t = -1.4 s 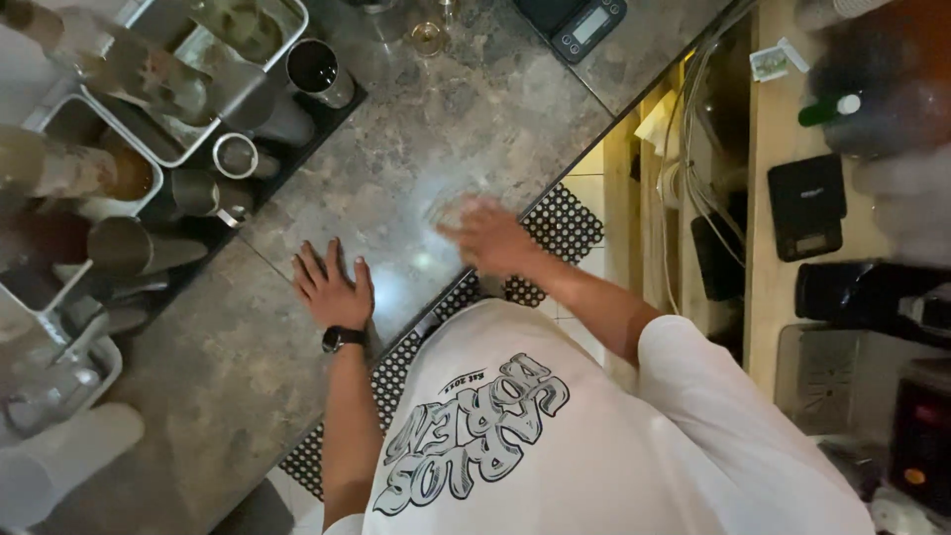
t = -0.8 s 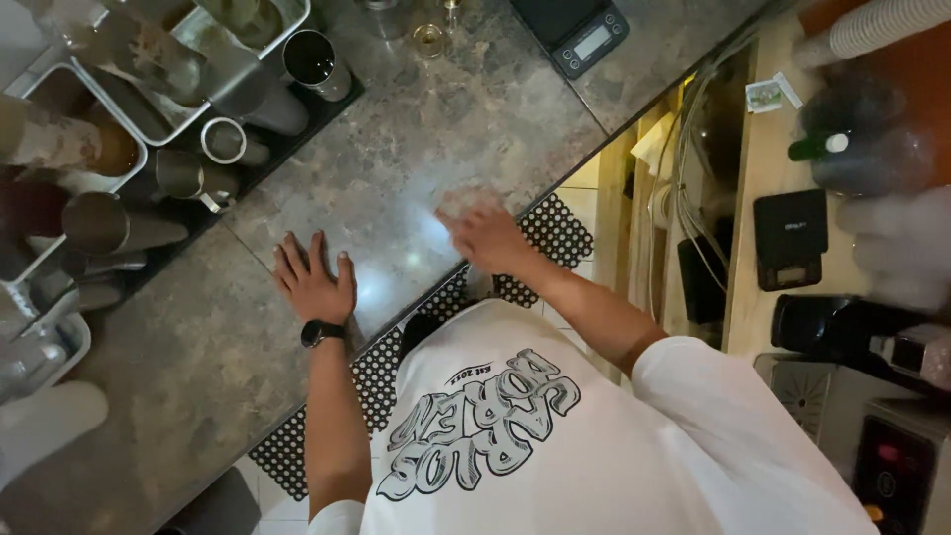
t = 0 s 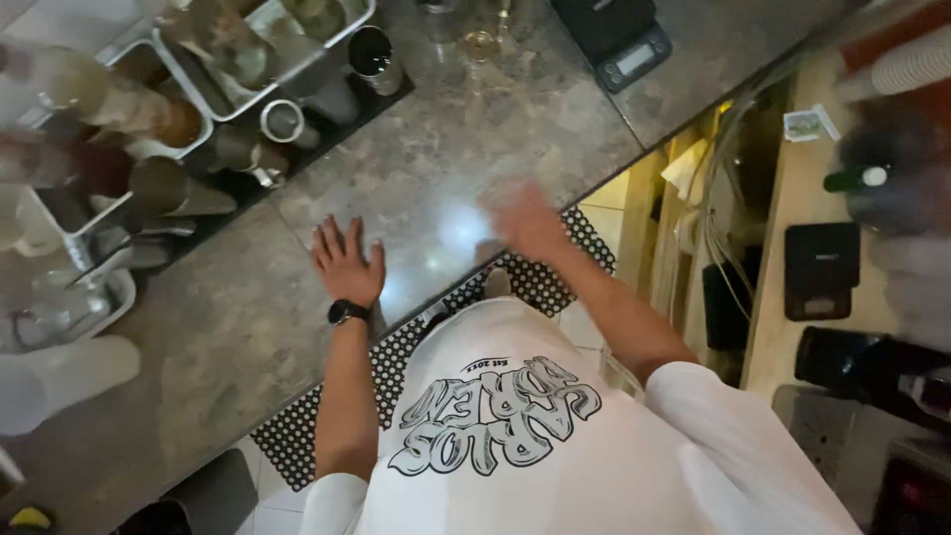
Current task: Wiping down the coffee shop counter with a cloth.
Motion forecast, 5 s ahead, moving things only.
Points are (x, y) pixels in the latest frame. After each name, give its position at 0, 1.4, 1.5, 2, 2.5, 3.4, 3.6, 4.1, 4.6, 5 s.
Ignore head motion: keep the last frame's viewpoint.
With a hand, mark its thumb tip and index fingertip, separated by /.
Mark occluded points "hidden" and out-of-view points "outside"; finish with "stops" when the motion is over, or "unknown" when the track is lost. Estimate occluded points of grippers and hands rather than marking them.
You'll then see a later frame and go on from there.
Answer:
green checked cloth: (508, 202) (450, 241) (488, 210) (421, 285) (412, 270) (488, 215) (439, 244) (493, 192) (484, 222) (412, 268)
left hand: (381, 245)/(357, 218) (338, 264)/(314, 236) (338, 266)/(314, 237) (339, 265)/(317, 236) (345, 256)/(331, 234) (354, 264)/(333, 224) stops
right hand: (489, 224)/(474, 194) (432, 273)/(420, 250) (468, 230)/(466, 198) (405, 299)/(384, 278) (403, 299)/(384, 271) (456, 237)/(465, 204) (414, 264)/(412, 229) (459, 209)/(473, 175) (459, 241)/(459, 207) (398, 303)/(388, 272)

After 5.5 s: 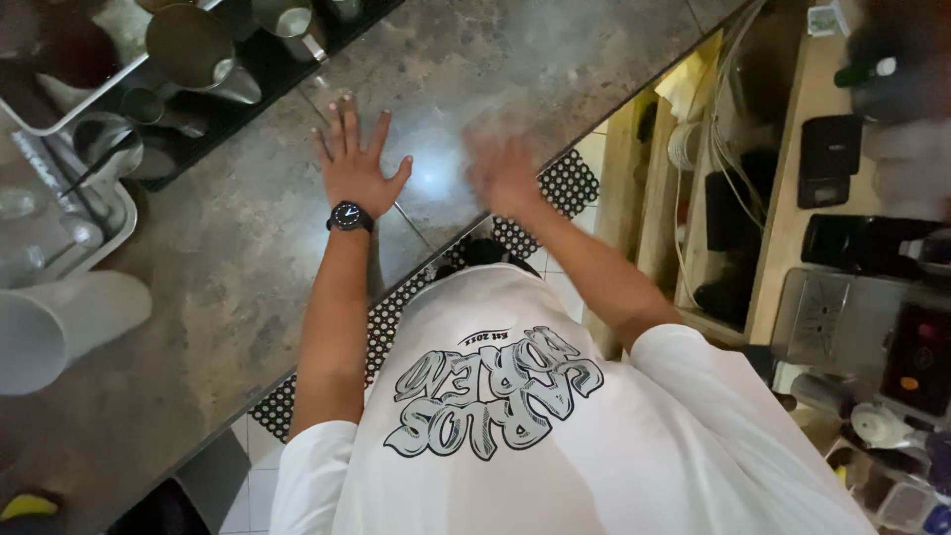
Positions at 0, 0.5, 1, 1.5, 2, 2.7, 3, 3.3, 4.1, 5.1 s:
green checked cloth: (496, 149) (565, 63) (593, 78) (564, 87) (622, 48) outside outside outside outside outside
left hand: (411, 160)/(384, 111) (414, 158)/(388, 110) (419, 159)/(393, 111) (420, 154)/(395, 106) (521, 101)/(488, 62) (547, 86)/(522, 49) (545, 87)/(520, 48) (546, 86)/(517, 49) (545, 83)/(519, 44) (529, 73)/(516, 37)
right hand: (466, 168)/(468, 127) (524, 78)/(554, 39) (570, 102)/(564, 76) (546, 123)/(534, 87) (612, 83)/(591, 59) (698, 17)/outside outside outside outside outside

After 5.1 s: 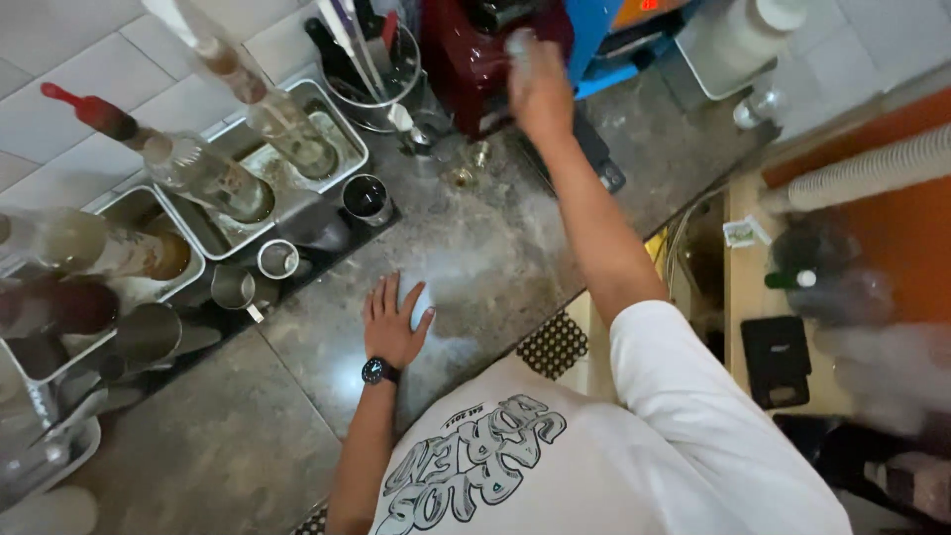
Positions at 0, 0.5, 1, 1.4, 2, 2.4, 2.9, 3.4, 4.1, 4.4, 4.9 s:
green checked cloth: (522, 48) (531, 35) (477, 75) (511, 62) (518, 50) (494, 59) (539, 92) (515, 211) stops
small glass with brown residue: (461, 177) (461, 177) (461, 177) (461, 177) (461, 177) (461, 177) (461, 177) (461, 177) (420, 192) stops
small glass with yellowish base: (480, 153) (480, 153) (480, 153) (480, 153) (480, 153) (480, 153) (480, 153) (480, 153) (480, 153) (487, 158) (454, 169)
right hand: (516, 67)/(519, 32) (528, 47)/(536, 18) (475, 96)/(475, 61) (504, 86)/(520, 53) (513, 68)/(513, 43) (485, 79)/(482, 52) (533, 102)/(540, 75) (469, 211)/(488, 181) (428, 195)/(457, 178) (478, 170)/(488, 147) (456, 190)/(469, 154)

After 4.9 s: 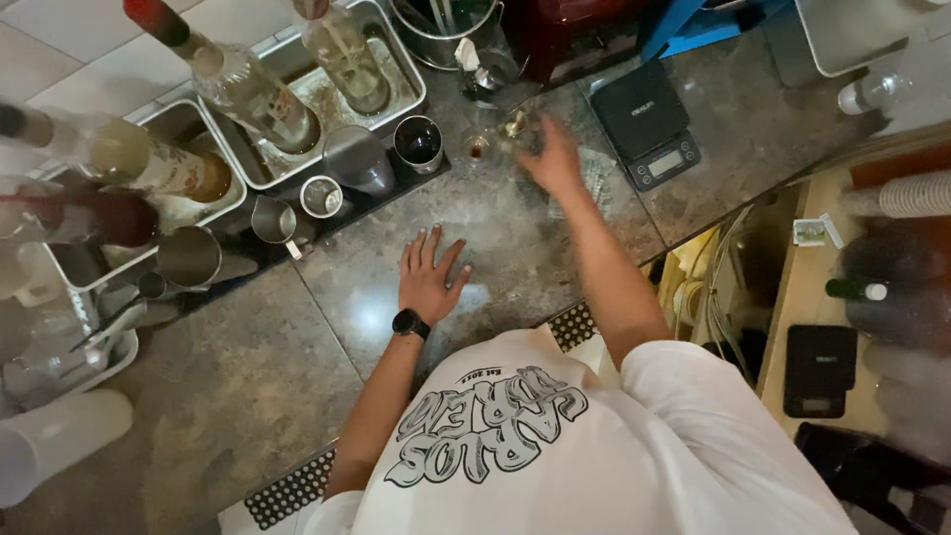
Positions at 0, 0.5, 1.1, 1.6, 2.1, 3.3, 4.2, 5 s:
green checked cloth: (588, 181) (577, 179) (573, 195) (584, 195) (574, 192) (622, 252) (554, 268) (432, 294)
left hand: (469, 267)/(464, 241) (473, 270)/(466, 242) (472, 268)/(467, 240) (472, 268)/(467, 241) (473, 269)/(467, 241) (472, 267)/(469, 241) (357, 319)/(340, 288) (331, 327)/(321, 294)
right hand: (516, 151)/(536, 114) (566, 201)/(590, 181) (568, 197)/(583, 169) (587, 181)/(591, 158) (552, 216)/(558, 177) (584, 262)/(588, 228) (519, 264)/(547, 236) (407, 296)/(430, 265)

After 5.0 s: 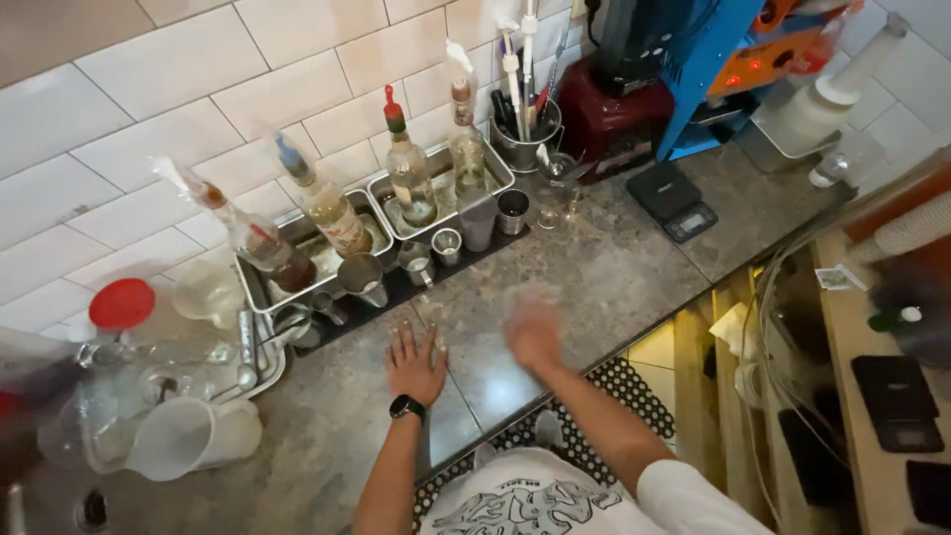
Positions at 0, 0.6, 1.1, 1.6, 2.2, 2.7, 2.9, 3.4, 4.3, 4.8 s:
green checked cloth: (532, 305) (560, 292) (585, 314) (530, 353) (496, 365) (499, 323) (518, 355) (519, 348) (524, 317) (531, 311)
left hand: (444, 350)/(434, 325) (443, 347)/(432, 324) (442, 351)/(430, 328) (438, 349)/(415, 334) (435, 349)/(414, 332) (438, 350)/(418, 332) (439, 351)/(420, 334) (436, 350)/(427, 336) (433, 346)/(428, 358) (436, 346)/(428, 355)
right hand: (504, 322)/(519, 299) (537, 308)/(548, 275) (562, 325)/(566, 294) (513, 378)/(507, 349) (484, 397)/(469, 363) (484, 349)/(484, 316) (503, 380)/(492, 348) (502, 371)/(493, 340) (502, 339)/(507, 307) (512, 330)/(516, 303)

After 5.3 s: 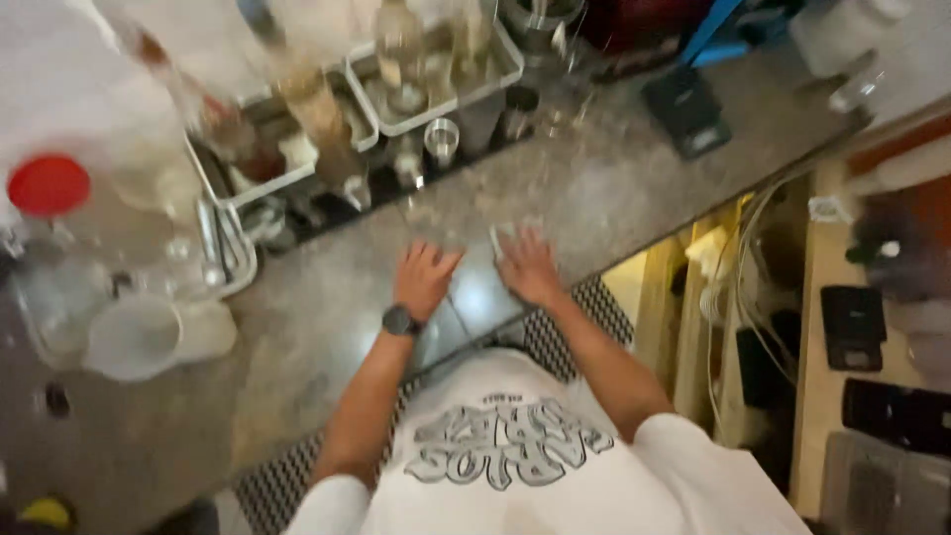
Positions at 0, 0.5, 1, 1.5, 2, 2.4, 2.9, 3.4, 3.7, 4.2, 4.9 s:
left hand: (456, 267)/(457, 257) (486, 271)/(476, 282) (492, 274)/(480, 286) (489, 279)/(481, 288) (487, 276)/(481, 283) (485, 277)/(473, 286) (480, 274)/(477, 279) (487, 281)/(480, 287) (490, 283)/(477, 290) (490, 277)/(489, 285) (460, 274)/(462, 249)
right hand: (501, 260)/(500, 233) (483, 297)/(481, 279) (490, 295)/(488, 283) (487, 291)/(491, 285) (484, 289)/(487, 279) (483, 290)/(486, 284) (486, 286)/(482, 278) (484, 295)/(479, 277) (486, 295)/(486, 286) (492, 287)/(490, 289) (503, 249)/(507, 229)

